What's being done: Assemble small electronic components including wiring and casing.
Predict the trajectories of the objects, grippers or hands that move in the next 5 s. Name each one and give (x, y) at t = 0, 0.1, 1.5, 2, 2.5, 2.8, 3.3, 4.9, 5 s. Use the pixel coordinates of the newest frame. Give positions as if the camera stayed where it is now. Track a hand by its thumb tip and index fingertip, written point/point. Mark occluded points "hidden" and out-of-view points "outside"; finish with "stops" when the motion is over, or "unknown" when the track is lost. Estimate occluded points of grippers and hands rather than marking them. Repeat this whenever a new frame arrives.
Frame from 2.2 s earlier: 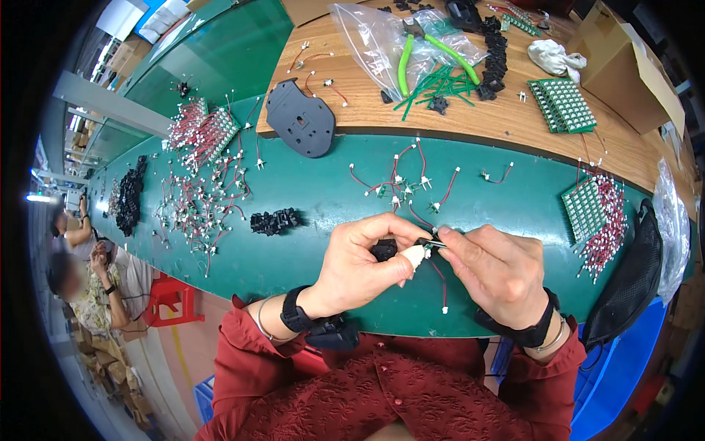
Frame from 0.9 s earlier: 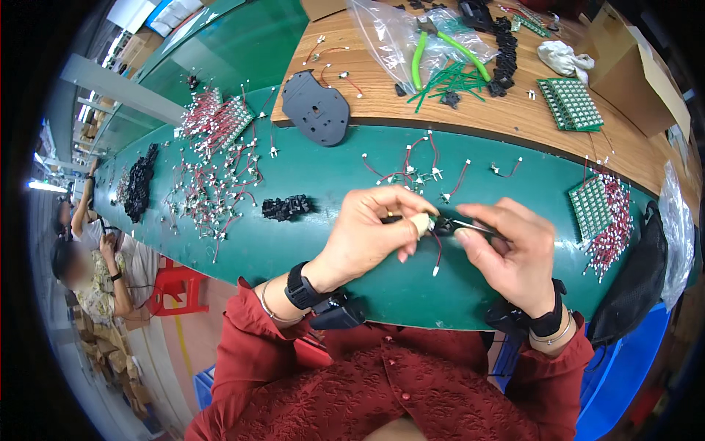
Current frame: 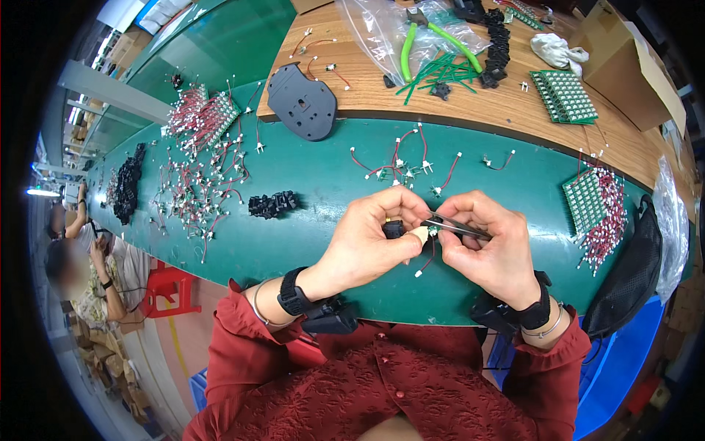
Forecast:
metal tweezers: (459, 228) (458, 227) (476, 229) (446, 210) (467, 213) (474, 223) (484, 207) (480, 242) (479, 243)
black casing with red wire attached: (432, 229) (431, 231) (384, 229) (359, 220) (338, 213) stops
small black plastic casing: hidden hidden hidden hidden hidden hidden (410, 228) (423, 235) (422, 235)
small circuit board with red wire: (437, 216) (437, 216) (437, 216) (437, 222) (437, 228) (435, 229) (450, 214) (441, 235) (439, 236)
left hand: (423, 241)/(427, 217) (421, 242)/(423, 222) (377, 237)/(377, 229) (362, 193)/(363, 171) (431, 243)/(439, 222) (424, 240)/(430, 227) (412, 248)/(439, 199) (425, 254)/(420, 204) (424, 255)/(421, 205)
right hand: (448, 236)/(447, 214) (447, 238)/(445, 215) (454, 239)/(450, 194) (441, 215)/(440, 203) (444, 225)/(442, 211) (446, 236)/(445, 219) (462, 215)/(462, 205) (450, 242)/(458, 232) (447, 243)/(456, 233)

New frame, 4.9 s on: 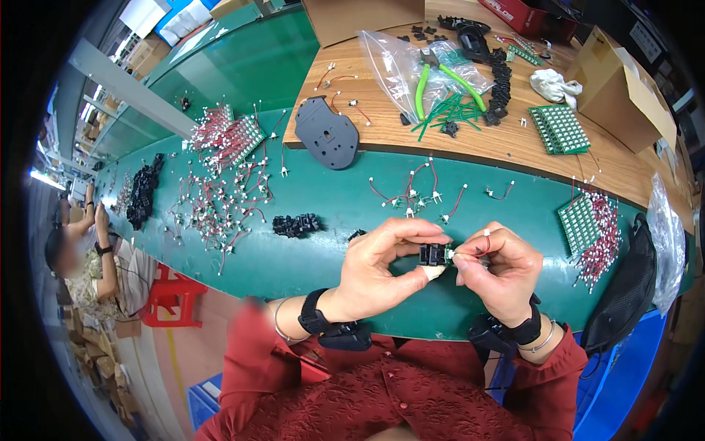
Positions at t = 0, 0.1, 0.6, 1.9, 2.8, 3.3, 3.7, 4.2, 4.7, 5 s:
metal tweezers: (483, 260) (482, 261) (477, 261) (472, 230) (491, 231) (495, 248) (489, 256) (482, 260) (480, 265) (467, 254)
small black plastic casing: (433, 255) (432, 255) (428, 253) (406, 242) (426, 241) (430, 242) (431, 255) (430, 258) (433, 260) (422, 248)
small circuit board with red wire: (448, 255) (447, 256) (440, 253) (438, 244) (456, 241) (457, 248) (451, 252) (446, 256) (444, 261) (435, 250)
left hand: (434, 272)/(431, 228) (433, 273)/(432, 228) (426, 264)/(433, 233) (428, 252)/(432, 225) (426, 254)/(447, 227) (427, 260)/(447, 219) (433, 275)/(445, 239) (434, 280)/(440, 239) (439, 279)/(448, 241) (434, 265)/(437, 228)
right hand: (456, 261)/(464, 252) (454, 262)/(461, 253) (447, 259)/(455, 254) (454, 236)/(451, 238) (470, 239)/(470, 235) (468, 250)/(475, 245) (461, 253)/(465, 249) (452, 261)/(459, 255) (452, 266)/(459, 259) (443, 258)/(455, 258)

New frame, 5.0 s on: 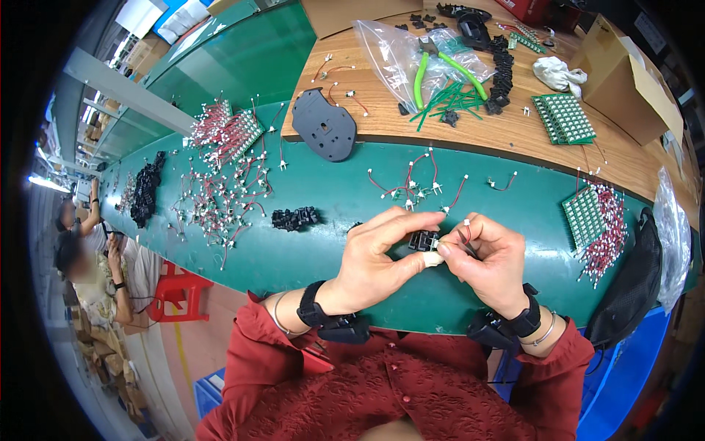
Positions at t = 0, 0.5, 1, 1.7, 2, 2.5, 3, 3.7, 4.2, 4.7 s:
metal tweezers: (468, 247) (470, 246) (456, 241) (476, 247) (475, 254) (475, 253) (467, 245) (454, 233) (451, 240) (447, 248)
small black plastic casing: (422, 240) (423, 247) (422, 253) (441, 250) (438, 254) (438, 248) (432, 224) (440, 239) (440, 244) (435, 252)
small circuit board with red wire: (435, 243) (435, 245) (439, 246) (446, 252) (444, 255) (443, 249) (440, 246) (436, 242) (436, 248) (432, 254)
small black plastic casing: hidden hidden hidden (398, 259) (399, 264) (398, 261) (399, 250) (407, 268) (403, 273) (400, 270)
left hand: (434, 258)/(437, 221) (430, 259)/(428, 235) (430, 260)/(435, 235) (432, 265)/(438, 232) (424, 263)/(436, 237) (428, 259)/(436, 229) (417, 221)/(436, 205) (427, 241)/(439, 227) (425, 247)/(435, 232) (423, 255)/(427, 238)
right hand: (443, 251)/(455, 252) (444, 248)/(453, 249) (431, 253)/(446, 246) (453, 254)/(457, 250) (451, 254)/(463, 261) (449, 253)/(460, 258) (470, 254)/(467, 223) (470, 249)/(465, 219) (474, 251)/(467, 226) (466, 257)/(461, 235)

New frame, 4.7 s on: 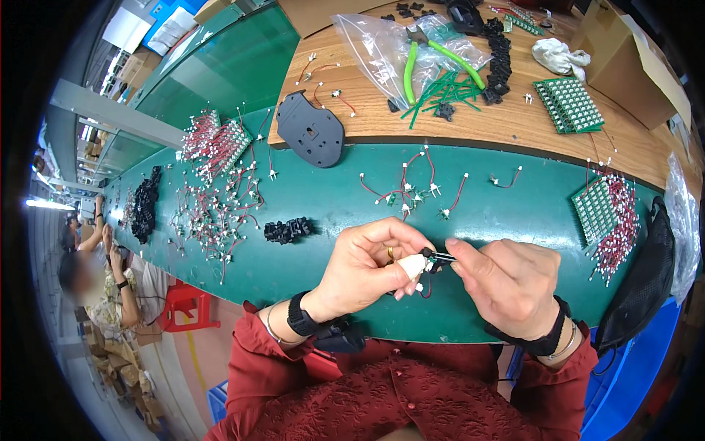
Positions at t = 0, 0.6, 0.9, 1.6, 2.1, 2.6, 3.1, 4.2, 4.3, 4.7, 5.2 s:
metal tweezers: (445, 257) (446, 245) (444, 248) (437, 248) (432, 246) (443, 234) (448, 240) (467, 254) (453, 259) (470, 262) (465, 211)
small black plastic casing: (433, 261) (431, 245) (433, 246) (431, 251) (427, 249) (426, 227) (405, 226) (353, 238) (349, 239) hidden hidden
small circuit board with red wire: (430, 263) (428, 244) (431, 246) (427, 250) (423, 247) (422, 225) (406, 227) hidden hidden hidden hidden
small black plastic casing: (396, 282) (391, 279) (391, 279) hidden hidden (380, 266) hidden (418, 253) (430, 256) (437, 244) (402, 208)
left hand: (420, 265)/(424, 246) (416, 243)/(419, 233) (417, 248)/(423, 235) (414, 256)/(425, 236) (413, 250)/(421, 234) (407, 225)/(413, 218) (396, 229)/(396, 218) (386, 189)/(432, 184) (397, 200)/(439, 190) (417, 241)/(437, 213) (381, 209)/(401, 186)
right hand: (467, 264)/(460, 243) (470, 254)/(467, 235) (468, 258)/(463, 241) (466, 274)/(457, 245) (464, 273)/(457, 242) (466, 249)/(460, 231) (462, 254)/(460, 239) (437, 271)/(442, 228) (436, 272)/(439, 237) (445, 258)/(450, 225) (461, 218)/(462, 202)

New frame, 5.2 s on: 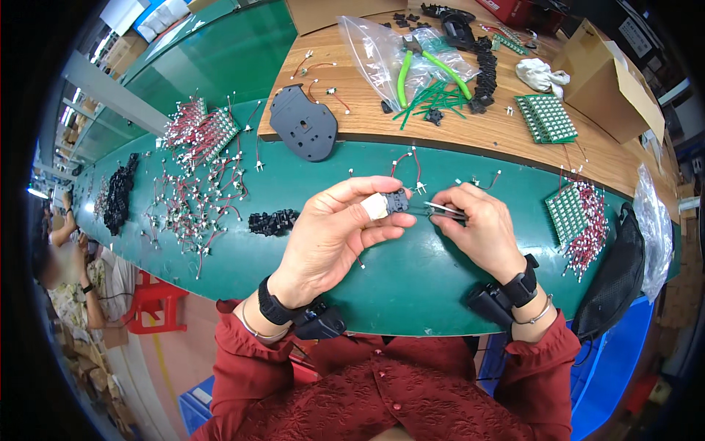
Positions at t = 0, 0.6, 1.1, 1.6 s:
metal tweezers: (447, 211) (444, 250) (472, 233) (497, 251)
small black plastic casing: (395, 202) (413, 223) (427, 239) (426, 236)
small circuit board with red wire: hidden (427, 230) (428, 229) (450, 239)
left hand: (376, 201)/(395, 181) (417, 234)/(427, 230) (418, 236)/(429, 229) (420, 256)/(431, 211)
right hand: (444, 218)/(445, 202) (438, 240)/(445, 226) (439, 233)/(446, 228) (460, 242)/(463, 229)

